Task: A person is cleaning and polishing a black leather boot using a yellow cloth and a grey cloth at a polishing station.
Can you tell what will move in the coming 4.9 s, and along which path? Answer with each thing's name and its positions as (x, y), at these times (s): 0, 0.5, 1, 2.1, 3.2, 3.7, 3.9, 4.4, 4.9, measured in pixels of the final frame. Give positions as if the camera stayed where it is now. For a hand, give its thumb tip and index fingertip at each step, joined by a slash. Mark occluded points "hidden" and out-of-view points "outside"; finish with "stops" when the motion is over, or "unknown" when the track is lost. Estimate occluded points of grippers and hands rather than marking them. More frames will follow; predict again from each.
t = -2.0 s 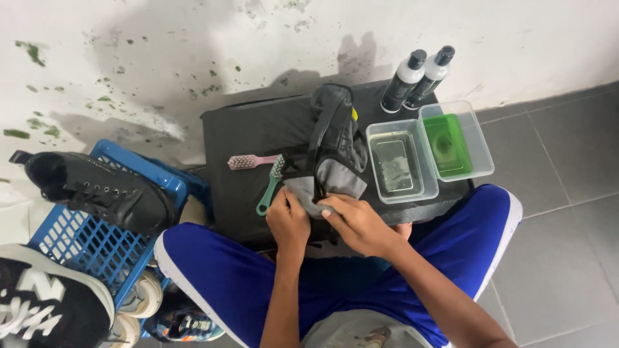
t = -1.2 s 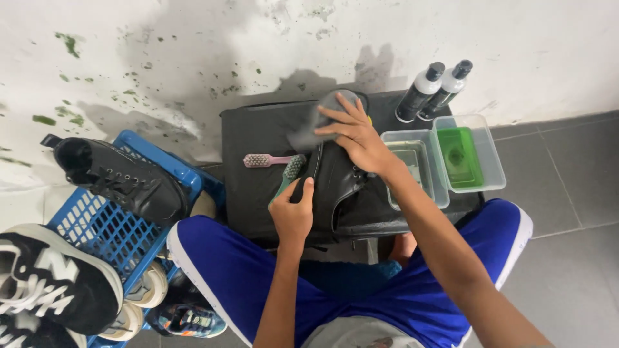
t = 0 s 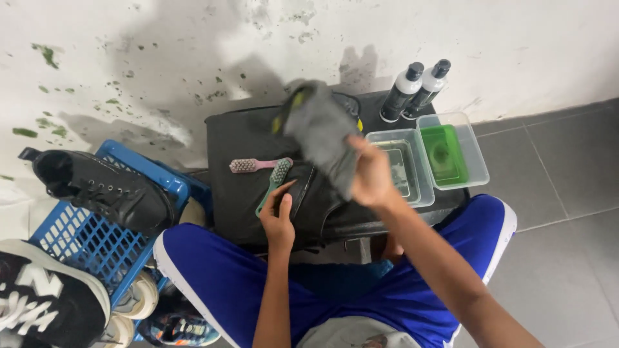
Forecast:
black leather boot: (317, 189) (314, 184) (333, 155) (332, 141) (320, 183) (329, 158) (323, 169) (332, 162) (320, 160)
grey and yellow two-sided cloth: (321, 133) (308, 161) (314, 201) (320, 174) (332, 143) (310, 213) (367, 141) (349, 119) (325, 143)
left hand: (289, 192)/(293, 183) (277, 195)/(284, 187) (279, 197)/(275, 196) (277, 195)/(286, 196) (279, 196)/(288, 192) (287, 191)/(295, 200) (275, 190)/(282, 186) (353, 199)/(313, 151) (330, 183)/(298, 144)
right hand: (351, 134)/(332, 128) (320, 183)/(311, 180) (311, 235)/(299, 223) (325, 215)/(313, 210) (328, 172)/(314, 170) (327, 221)/(318, 222) (407, 135)/(393, 121) (336, 123)/(326, 110) (339, 170)/(324, 159)

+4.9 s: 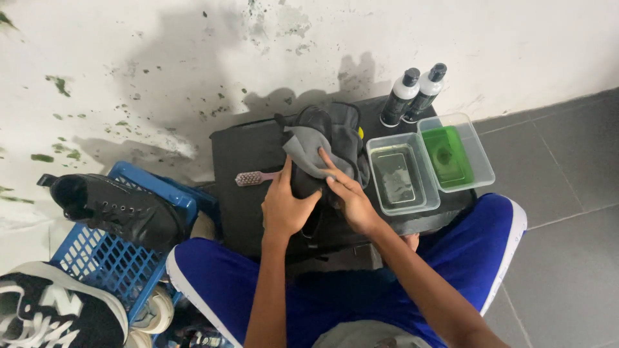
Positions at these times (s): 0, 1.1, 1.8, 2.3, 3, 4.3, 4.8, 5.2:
black leather boot: (311, 169) (317, 172) (313, 171) (298, 140) (296, 159) (291, 157) (292, 170) (290, 142)
grey and yellow two-sided cloth: (314, 153) (342, 106) (309, 111) (302, 157) (340, 88) (296, 59) (285, 129) (282, 173)
left hand: (322, 191)/(289, 155) (293, 181)/(291, 160) (298, 172)/(304, 140) (273, 166)/(277, 139) (269, 172)/(272, 140) (268, 168)/(269, 143) (273, 173)/(271, 145) (276, 169)/(268, 138)
right hand: (329, 178)/(314, 168) (337, 125)/(332, 108) (309, 125)/(306, 106) (301, 186)/(298, 159) (337, 89)/(339, 80) (321, 78)/(314, 61) (284, 161)/(273, 147) (302, 178)/(291, 169)

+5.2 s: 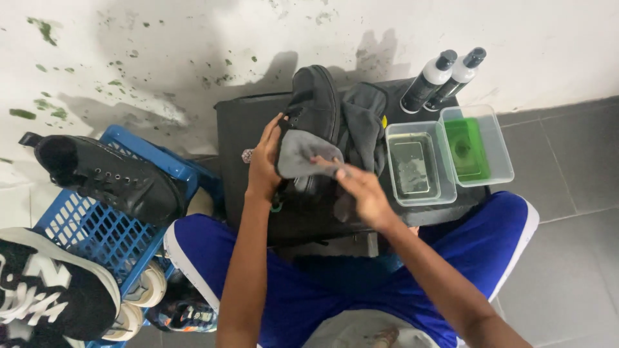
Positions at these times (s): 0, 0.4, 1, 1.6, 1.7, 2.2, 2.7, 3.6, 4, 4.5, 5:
black leather boot: (312, 126) (315, 136) (314, 116) (314, 142) (312, 149) (315, 124) (316, 145) (317, 136) (323, 137) (330, 136) (330, 136)
grey and yellow two-sided cloth: (309, 158) (347, 21) (308, 152) (326, 47) (310, 87) (309, 159) (363, 76) (314, 189) (373, 184) (372, 160) (365, 194)
left hand: (295, 153)/(289, 119) (287, 147)/(290, 121) (290, 147)/(290, 118) (290, 155)/(289, 124) (286, 159)/(291, 122) (292, 152)/(293, 121) (292, 147)/(287, 117) (298, 149)/(285, 120) (323, 158)/(315, 122) (348, 189)/(335, 180) (355, 182)/(340, 156)
right hand: (333, 165)/(319, 155) (357, 64)/(350, 37) (312, 194)/(299, 170) (340, 80)/(330, 59) (311, 107)/(305, 89) (311, 204)/(300, 180) (392, 72)/(396, 67) (317, 231)/(303, 213) (415, 168)/(391, 164) (442, 150)/(397, 139) (365, 173)/(355, 170)

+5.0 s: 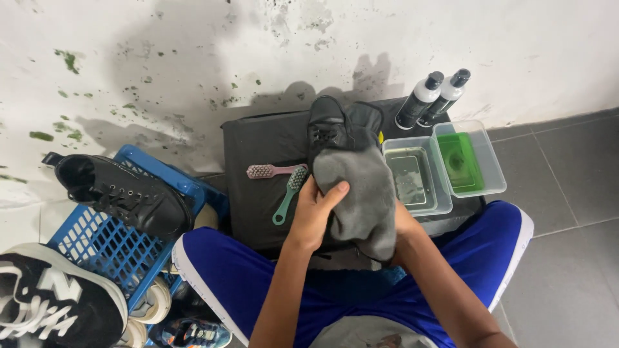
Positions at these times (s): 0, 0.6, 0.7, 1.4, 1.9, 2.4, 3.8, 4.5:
grey and yellow two-sided cloth: (360, 198) (333, 213) (323, 207) (310, 188) (315, 156) (328, 167) (332, 136) (330, 145)
left hand: (350, 186)/(336, 162) (322, 205)/(316, 186) (307, 203)/(304, 193) (287, 194)/(243, 143) (290, 178)/(244, 126) (285, 165)/(275, 142) (266, 145)/(251, 118) (266, 130)/(260, 136)
right hand: (359, 177)/(350, 176) (338, 206)/(336, 197) (343, 194)/(346, 198) (362, 168)/(353, 175) (389, 140)/(381, 128) (375, 154)/(370, 137) (410, 118)/(406, 110) (390, 125)/(396, 126)

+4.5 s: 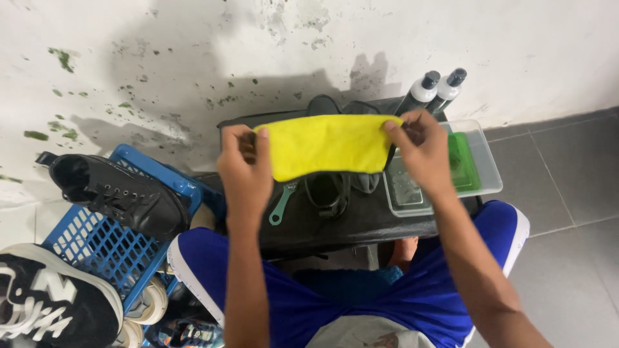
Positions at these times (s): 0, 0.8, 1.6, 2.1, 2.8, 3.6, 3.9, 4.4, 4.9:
black leather boot: (327, 179) (327, 179) (329, 142) (309, 155) (303, 148) (306, 148) (302, 155) (306, 136) (308, 145)
grey and yellow two-sided cloth: (327, 145) (366, 148) (415, 138) (331, 90) (324, 152) (351, 67) (311, 92) (308, 167) (372, 88)
left hand: (263, 131)/(257, 136) (360, 181)/(368, 165) (345, 170)/(326, 168) (304, 166)/(282, 159) (296, 158)/(269, 152) (284, 157)/(274, 151) (279, 149)/(269, 149) (272, 158)/(269, 148) (285, 153)/(271, 145)
right hand: (387, 124)/(394, 126) (402, 154)/(385, 144) (450, 136)/(432, 129) (337, 107)/(330, 75) (312, 185)/(302, 157) (353, 65)/(345, 50) (308, 112)/(299, 94) (306, 208)/(286, 180) (378, 59)/(394, 56)

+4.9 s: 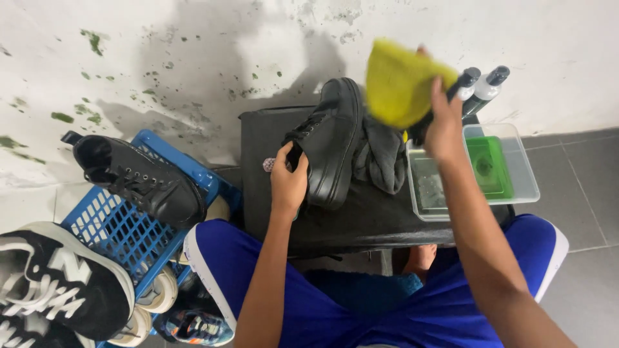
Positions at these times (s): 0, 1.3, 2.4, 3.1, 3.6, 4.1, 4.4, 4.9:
black leather boot: (329, 143) (323, 136) (325, 128) (328, 145) (328, 145) (328, 141) (328, 140) (334, 146)
grey and yellow two-sided cloth: (404, 85) (321, 186) (332, 159) (386, 100) (339, 75) (353, 138) (355, 146) (339, 77)
right hand: (416, 54)/(430, 52) (323, 211)/(306, 187) (333, 195)/(308, 160) (393, 81)/(393, 88) (337, 79)/(345, 69) (350, 160)/(347, 136) (349, 175)/(351, 136) (336, 81)/(338, 84)

